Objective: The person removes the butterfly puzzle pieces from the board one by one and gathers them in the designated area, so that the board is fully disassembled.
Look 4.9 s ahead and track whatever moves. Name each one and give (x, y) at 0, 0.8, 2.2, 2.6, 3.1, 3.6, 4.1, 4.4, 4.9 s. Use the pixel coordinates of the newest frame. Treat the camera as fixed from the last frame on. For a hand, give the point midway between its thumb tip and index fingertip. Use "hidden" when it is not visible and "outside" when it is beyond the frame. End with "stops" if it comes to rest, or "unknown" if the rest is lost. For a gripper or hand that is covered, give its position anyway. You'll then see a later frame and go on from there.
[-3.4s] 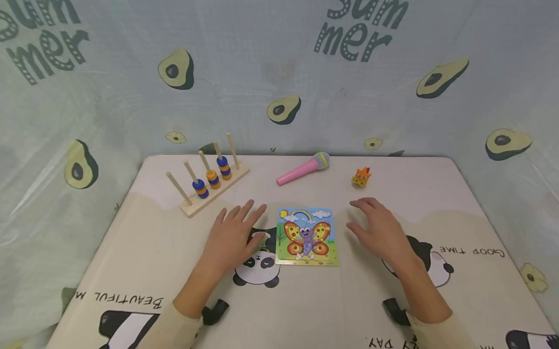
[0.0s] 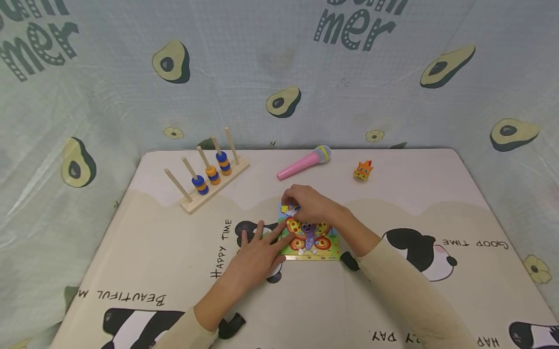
puzzle piece with yellow sun: (289, 211) (289, 211) (294, 210) (311, 204) (335, 201) (343, 203) stops
right hand: (284, 211) (285, 211) (290, 212) (305, 206) (331, 201) (341, 202) stops

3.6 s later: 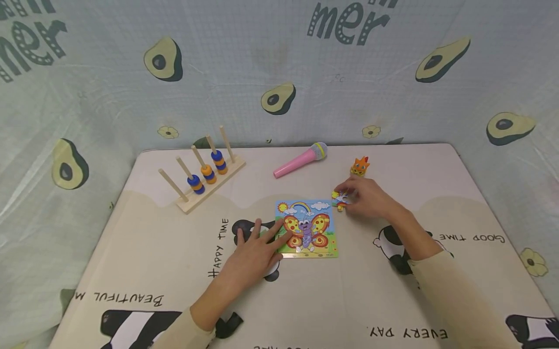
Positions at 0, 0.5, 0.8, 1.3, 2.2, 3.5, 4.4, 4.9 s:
right hand: (337, 199) (340, 199) (340, 198) (340, 198) (340, 197) (296, 211) stops

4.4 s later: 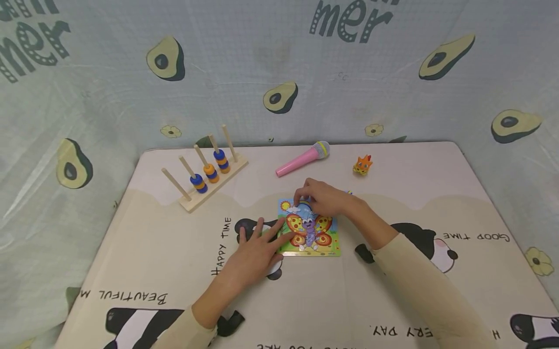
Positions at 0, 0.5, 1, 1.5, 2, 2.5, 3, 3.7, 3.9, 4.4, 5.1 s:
puzzle piece with rainbow: (305, 207) (305, 207) (304, 208) (304, 208) (304, 208) (304, 208) (304, 208) (304, 207) (304, 208) (305, 208) (317, 206)

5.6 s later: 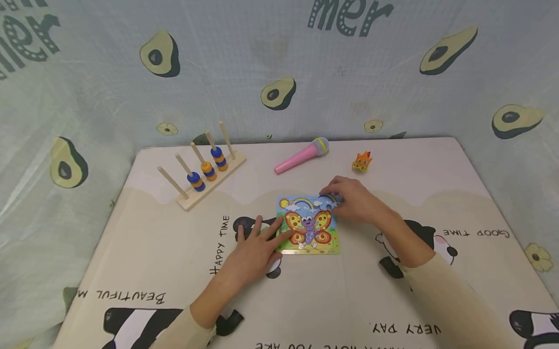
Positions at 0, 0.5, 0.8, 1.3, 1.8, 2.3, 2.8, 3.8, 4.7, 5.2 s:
puzzle piece with rainbow: (329, 201) (343, 195) (352, 191) (358, 191) (363, 191) stops
right hand: (323, 203) (340, 196) (349, 192) (358, 192) (363, 191) (363, 194) (363, 195) (362, 193) (321, 206) (314, 210)

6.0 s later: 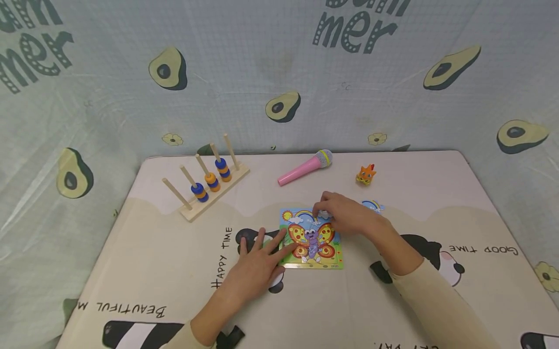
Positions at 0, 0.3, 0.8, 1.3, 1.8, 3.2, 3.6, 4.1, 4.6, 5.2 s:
puzzle piece with cloud and wing tip: (325, 218) (325, 218) (325, 220) (325, 219) (327, 220) (360, 213) (371, 210) (385, 206) (395, 205) (395, 208)
right hand: (319, 221) (320, 220) (317, 223) (318, 221) (321, 220) (357, 211) (371, 208) (383, 203) (394, 201) (392, 206)

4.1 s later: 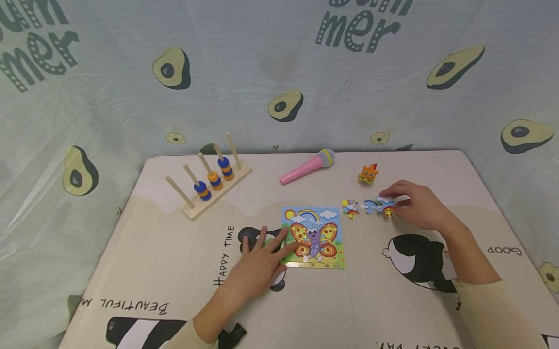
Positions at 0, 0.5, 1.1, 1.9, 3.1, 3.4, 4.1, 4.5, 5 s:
puzzle piece with cloud and wing tip: (387, 206) (397, 204) stops
right hand: (385, 202) (396, 201) (394, 206) (395, 205) (369, 203) (343, 212) (294, 233) stops

